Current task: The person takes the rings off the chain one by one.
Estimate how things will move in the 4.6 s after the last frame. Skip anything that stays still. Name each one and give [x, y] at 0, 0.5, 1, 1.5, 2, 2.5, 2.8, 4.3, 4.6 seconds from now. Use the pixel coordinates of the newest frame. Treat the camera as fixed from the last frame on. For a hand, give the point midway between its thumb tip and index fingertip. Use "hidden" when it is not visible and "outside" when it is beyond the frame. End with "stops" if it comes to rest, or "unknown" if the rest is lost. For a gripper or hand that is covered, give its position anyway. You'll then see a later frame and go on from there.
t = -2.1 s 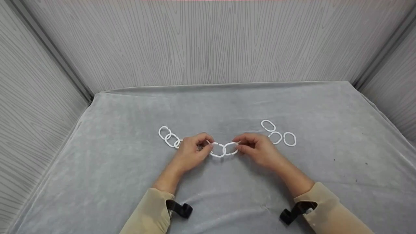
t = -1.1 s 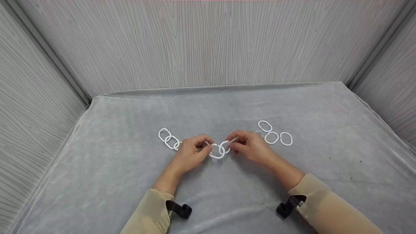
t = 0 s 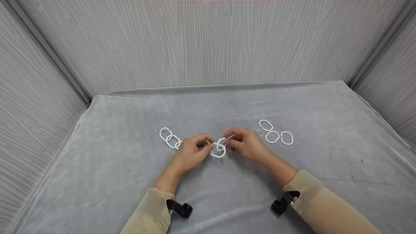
white plastic ring: [222, 144] [221, 143] [221, 142] [221, 141] [221, 140] [221, 140] [220, 140] [221, 137] [225, 132]
right hand: [221, 138] [221, 138] [220, 137] [220, 136] [220, 136] [219, 135] [219, 135] [220, 131] [223, 128]

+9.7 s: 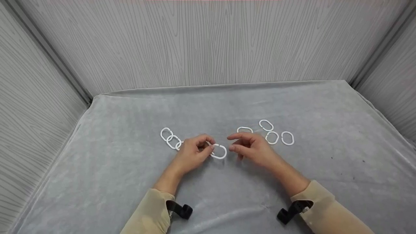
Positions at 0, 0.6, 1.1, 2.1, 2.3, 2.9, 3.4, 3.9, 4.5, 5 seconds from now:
white plastic ring: [218, 151] [219, 151] [219, 151] [221, 148] [221, 148] [224, 145] stops
chain of white plastic rings: [179, 144] [179, 144] [179, 144] [179, 144] [177, 144] [176, 143] [176, 142] [176, 142] [174, 141] [195, 144]
left hand: [212, 144] [212, 144] [212, 144] [212, 137] [210, 135] [205, 141] [204, 142] [204, 142] [205, 136] [204, 137]

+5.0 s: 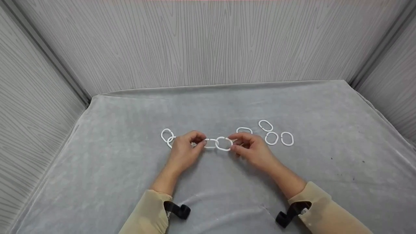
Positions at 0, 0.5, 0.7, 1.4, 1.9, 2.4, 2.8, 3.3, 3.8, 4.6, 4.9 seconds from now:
white plastic ring: [224, 144] [224, 145] [223, 145] [223, 149] [222, 153] [223, 152] [222, 150] [221, 150] [221, 150] [223, 149] [224, 147]
left hand: [203, 138] [204, 138] [205, 139] [208, 142] [210, 143] stops

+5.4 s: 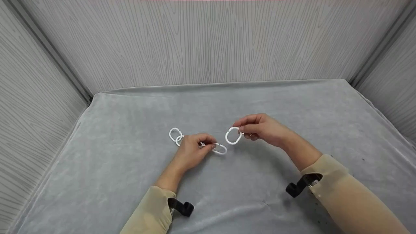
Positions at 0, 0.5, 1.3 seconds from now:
white plastic ring: [233, 135] [247, 125] [248, 115]
right hand: [233, 126] [249, 117] [251, 109]

